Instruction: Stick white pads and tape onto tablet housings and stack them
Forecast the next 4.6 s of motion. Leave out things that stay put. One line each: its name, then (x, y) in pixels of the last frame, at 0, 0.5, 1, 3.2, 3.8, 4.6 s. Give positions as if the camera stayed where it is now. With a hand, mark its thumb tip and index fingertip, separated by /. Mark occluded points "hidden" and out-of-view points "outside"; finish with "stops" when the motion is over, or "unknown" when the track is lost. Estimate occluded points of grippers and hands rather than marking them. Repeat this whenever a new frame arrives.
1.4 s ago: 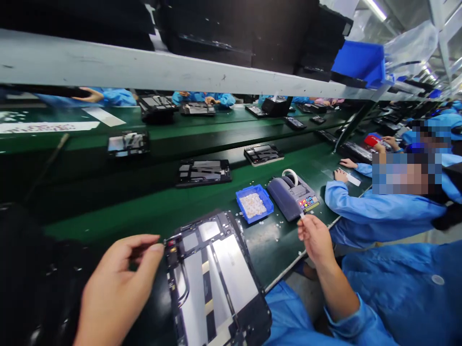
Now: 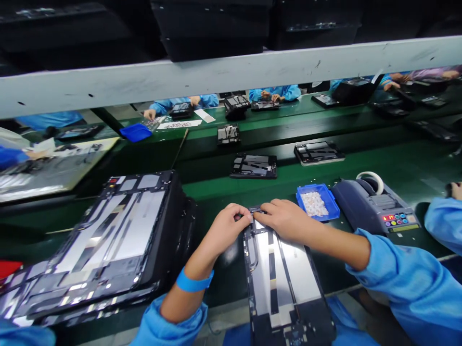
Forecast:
black tablet housing with silver panel: (284, 276) (284, 275) (285, 277) (186, 220) (109, 235) (109, 235)
left hand: (250, 217)/(250, 221) (251, 215)/(251, 218) (250, 214)/(251, 219) (217, 255)/(227, 243) (254, 222)/(265, 214) (251, 224)/(264, 220)
right hand: (268, 221)/(258, 217) (268, 220)/(258, 218) (269, 220)/(258, 218) (207, 194)/(200, 175) (278, 208)/(271, 204) (274, 210)/(264, 209)

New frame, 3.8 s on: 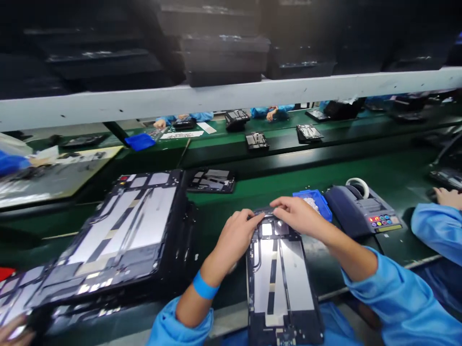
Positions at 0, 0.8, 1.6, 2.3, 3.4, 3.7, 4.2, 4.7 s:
left hand: (253, 224)/(263, 217) (250, 226)/(262, 222) (254, 230)/(255, 225) (204, 232)/(213, 230) (254, 230)/(255, 234) (253, 228)/(253, 234) (255, 231)/(256, 234) (254, 233)/(256, 235)
right hand: (275, 209)/(268, 206) (271, 212)/(262, 212) (260, 224)/(258, 226) (268, 224)/(267, 229) (261, 230)/(260, 234) (288, 218)/(286, 222) (263, 232)/(262, 236) (271, 227)/(269, 231)

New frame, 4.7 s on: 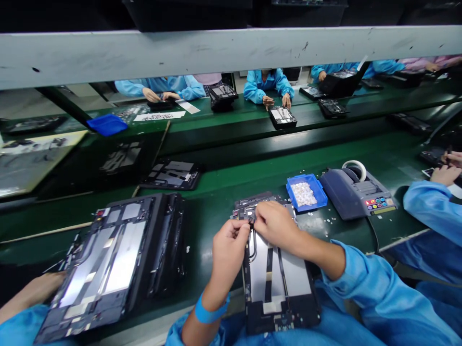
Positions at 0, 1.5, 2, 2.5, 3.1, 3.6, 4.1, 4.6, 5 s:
black tablet housing with silver panel: (276, 267) (277, 267) (277, 266) (273, 255) (267, 247) (279, 261) stops
small strip of tape: hidden hidden hidden hidden (370, 211) (284, 219) (242, 212) (246, 211) (247, 210)
left hand: (246, 224)/(249, 226) (243, 225)/(250, 216) (239, 209)/(246, 205) (244, 210)/(243, 208) (245, 206)/(241, 206) (279, 224)/(278, 215) (236, 220)/(239, 224) (240, 217)/(243, 220) (243, 211)/(245, 216)
right hand: (266, 216)/(263, 221) (259, 210)/(259, 214) (266, 222)/(254, 216) (285, 205)/(283, 209) (376, 208)/(377, 217) (291, 221)/(285, 226) (257, 213)/(248, 211) (259, 215)/(252, 211) (260, 214)/(253, 210)

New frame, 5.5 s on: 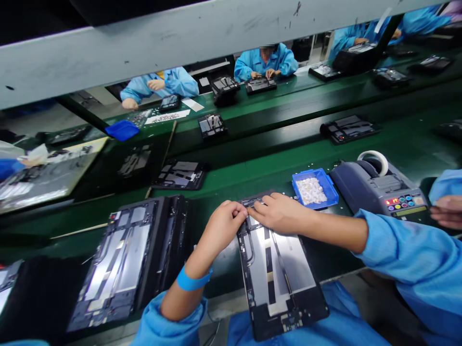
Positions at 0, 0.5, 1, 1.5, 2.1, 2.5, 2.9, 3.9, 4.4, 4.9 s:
black tablet housing with silver panel: (278, 265) (279, 266) (278, 266) (278, 267) (278, 266) (279, 266) (280, 267) (168, 255) (121, 259) (132, 237)
black tablet housing with silver panel: hidden hidden hidden hidden hidden hidden hidden (271, 271) (271, 271) (272, 257)
left hand: (243, 211)/(245, 217) (243, 213)/(245, 209) (242, 213)/(243, 217) (244, 212)/(245, 217) (243, 213)/(245, 216) (242, 213)/(237, 207) (245, 218)/(240, 206) unknown
right hand: (260, 215)/(254, 212) (260, 216)/(254, 213) (260, 216)/(254, 213) (261, 215)/(255, 212) (260, 216)/(254, 213) (262, 215)/(252, 210) (260, 214)/(245, 211) (186, 225)/(184, 204) (154, 245)/(161, 233) (270, 204)/(262, 195)

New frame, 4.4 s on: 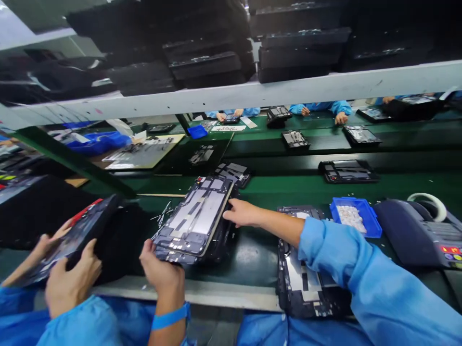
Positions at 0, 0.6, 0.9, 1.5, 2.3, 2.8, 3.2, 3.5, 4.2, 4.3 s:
black tablet housing with silver panel: (195, 219) (204, 205) stops
black tablet housing with silver panel: (310, 267) (311, 257) (316, 261) (317, 263) (315, 260) stops
right hand: (219, 216)/(222, 210) (309, 214)/(301, 205) (313, 221)/(304, 212) (289, 219)/(287, 220) (292, 224)/(288, 224) (289, 226)/(287, 223) (292, 227)/(289, 227) (310, 220)/(308, 223) (290, 224)/(289, 227) (292, 224)/(291, 228)

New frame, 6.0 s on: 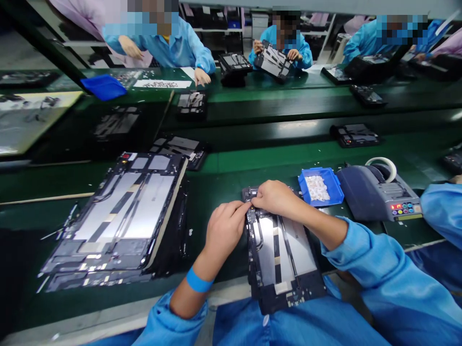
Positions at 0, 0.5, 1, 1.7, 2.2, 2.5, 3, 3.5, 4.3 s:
small strip of tape: hidden hidden hidden (387, 216) (299, 216) (242, 210) (253, 202) stops
left hand: (243, 213)/(252, 206) (240, 211)/(251, 205) (251, 201)/(247, 202) (248, 190)/(242, 190) (296, 219)/(293, 211) (242, 207)/(242, 213) (249, 213)/(250, 217) (253, 199)/(253, 205) (252, 201)/(247, 196)
right hand: (255, 200)/(259, 205) (264, 212)/(253, 210) (268, 212)/(256, 211) (398, 215)/(396, 220) (303, 216)/(298, 219) (281, 204)/(272, 204) (267, 204)/(258, 201) stops

